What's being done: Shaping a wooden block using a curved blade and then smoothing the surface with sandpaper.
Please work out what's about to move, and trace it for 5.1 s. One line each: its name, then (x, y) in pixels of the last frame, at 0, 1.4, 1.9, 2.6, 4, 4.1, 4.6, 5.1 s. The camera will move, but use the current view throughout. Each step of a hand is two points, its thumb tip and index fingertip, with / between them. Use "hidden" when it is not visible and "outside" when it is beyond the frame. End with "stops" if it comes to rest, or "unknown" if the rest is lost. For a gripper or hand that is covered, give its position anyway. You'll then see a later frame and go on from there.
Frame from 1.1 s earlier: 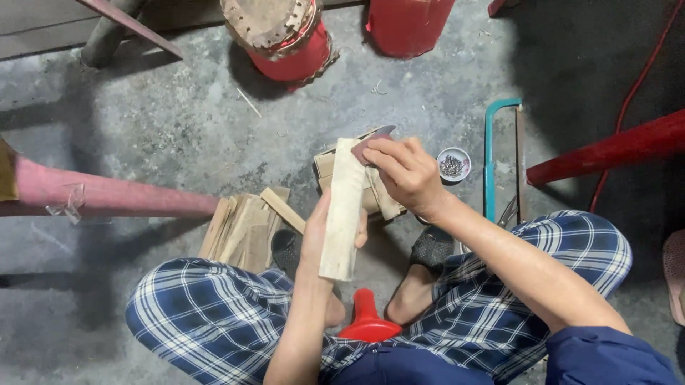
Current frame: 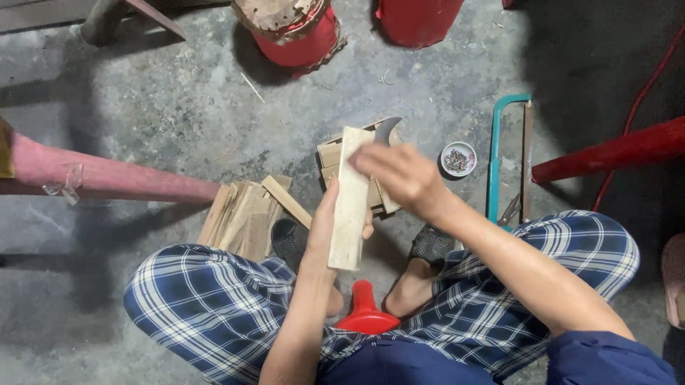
pale wooden block: (351, 199) (358, 208) (354, 202) (356, 208) (278, 189) (289, 190) (356, 167) (352, 166)
reddish sandpaper piece: (362, 157) (367, 136) (372, 142) (375, 138) (353, 202) (360, 185) (388, 125) (365, 148)
left hand: (330, 177)/(359, 185) (346, 182)/(373, 195) (338, 181)/(366, 192) (341, 182)/(371, 197) (245, 194)/(274, 166) (255, 188)/(285, 169) (337, 182)/(357, 161) (327, 183)/(343, 162)
right hand: (371, 162)/(356, 160) (379, 146)/(361, 136) (389, 146)/(366, 141) (392, 141)/(368, 141) (362, 201)/(352, 193) (371, 183)/(362, 173) (405, 131)/(396, 122) (373, 160)/(356, 156)

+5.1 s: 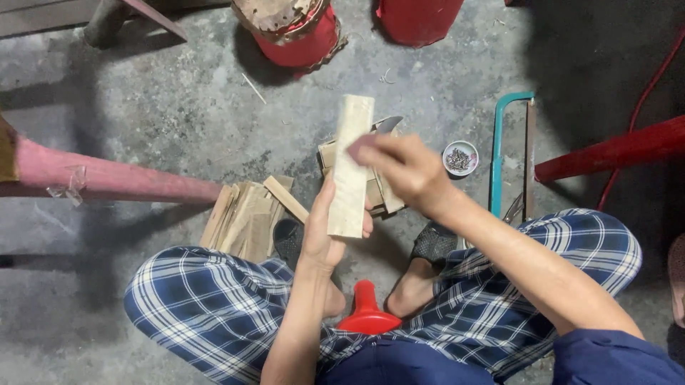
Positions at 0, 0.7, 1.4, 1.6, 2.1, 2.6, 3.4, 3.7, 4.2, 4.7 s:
pale wooden block: (350, 167) (348, 169) (353, 172) (355, 169) (369, 171) (368, 173) (366, 173) (364, 175) (366, 180) (367, 181)
reddish sandpaper piece: (362, 149) (372, 133) (382, 121) (397, 102) (382, 118) (385, 115) (383, 134) (369, 153) (383, 129) (385, 122)
left hand: (325, 184)/(341, 163) (321, 185)/(347, 169) (326, 184)/(354, 171) (333, 186)/(353, 164) (357, 193)/(366, 167) (356, 194)/(365, 166) (348, 191)/(359, 162) (346, 190)/(362, 164) (344, 189)/(365, 167) (348, 190)/(369, 169)
right hand: (370, 161)/(353, 157) (377, 151)/(362, 148) (391, 132)/(374, 130) (413, 110)/(403, 97) (389, 135)/(384, 118) (391, 130)/(384, 115) (398, 152)/(384, 129) (391, 153)/(368, 141) (394, 143)/(379, 130) (396, 140)/(374, 123)

